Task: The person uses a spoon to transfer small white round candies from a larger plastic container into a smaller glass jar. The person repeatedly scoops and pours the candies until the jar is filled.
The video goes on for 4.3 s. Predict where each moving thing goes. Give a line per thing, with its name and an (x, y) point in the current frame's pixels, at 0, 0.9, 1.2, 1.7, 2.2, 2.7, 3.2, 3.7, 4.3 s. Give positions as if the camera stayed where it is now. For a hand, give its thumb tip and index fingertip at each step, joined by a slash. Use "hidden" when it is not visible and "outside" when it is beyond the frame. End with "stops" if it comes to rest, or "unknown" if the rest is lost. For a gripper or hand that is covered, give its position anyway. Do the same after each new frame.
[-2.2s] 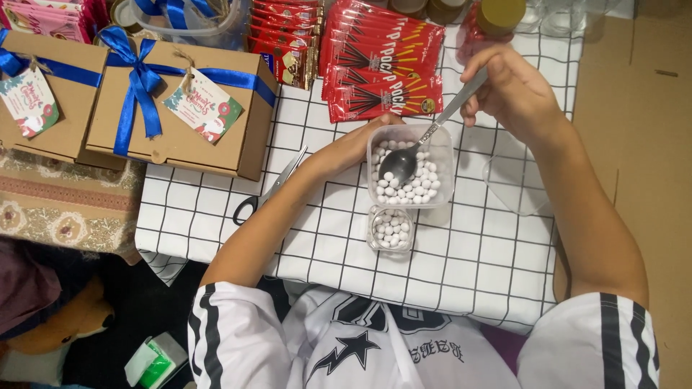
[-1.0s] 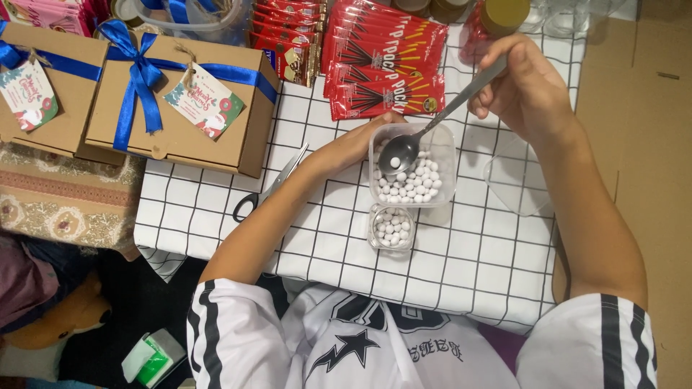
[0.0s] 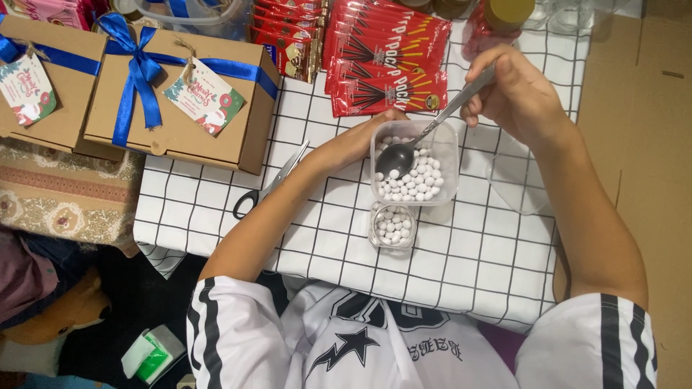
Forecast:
metal spoon: (435, 123) (453, 114) (451, 120) (439, 126) (438, 125) (435, 125) (438, 129) (453, 141) (469, 166)
right hand: (502, 63)/(471, 79) (540, 56)/(503, 72) (529, 67)/(494, 81) (507, 64)/(480, 81) (506, 65)/(479, 79) (506, 61)/(479, 77) (513, 59)/(486, 76) (537, 60)/(506, 85) (554, 91)/(521, 123)

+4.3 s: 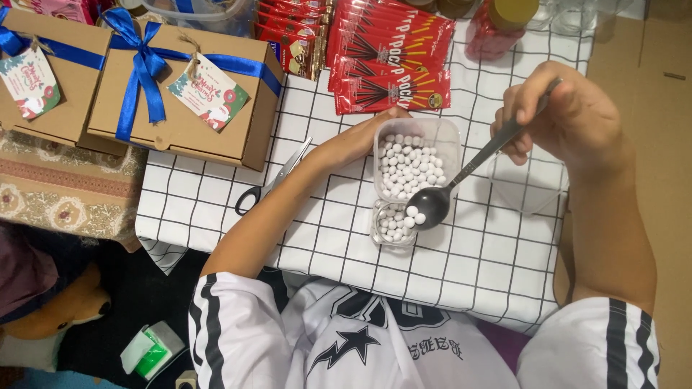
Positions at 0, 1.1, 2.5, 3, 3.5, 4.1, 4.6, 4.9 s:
metal spoon: (474, 163) (456, 119) (441, 118) (441, 116) (436, 126) (439, 131) (453, 131) (462, 144)
right hand: (559, 89)/(526, 121) (545, 52)/(510, 77) (523, 66)/(494, 81) (517, 59)/(489, 69) (500, 65)/(471, 79) (509, 63)/(483, 79) (540, 50)/(509, 72) (554, 58)/(520, 82)

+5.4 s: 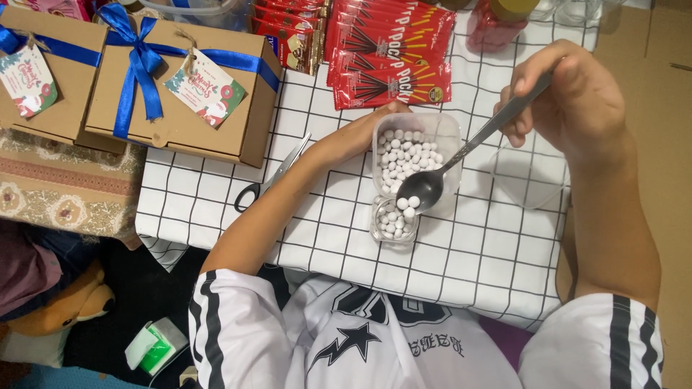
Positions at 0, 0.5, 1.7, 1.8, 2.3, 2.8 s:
metal spoon: (469, 147) (474, 156) (472, 186) (470, 187) (433, 216) (457, 216)
right hand: (564, 64)/(521, 93) (573, 78)/(527, 107) (564, 153)/(520, 168) (572, 160)/(525, 174) (482, 232)/(465, 228) (537, 237)/(510, 230)

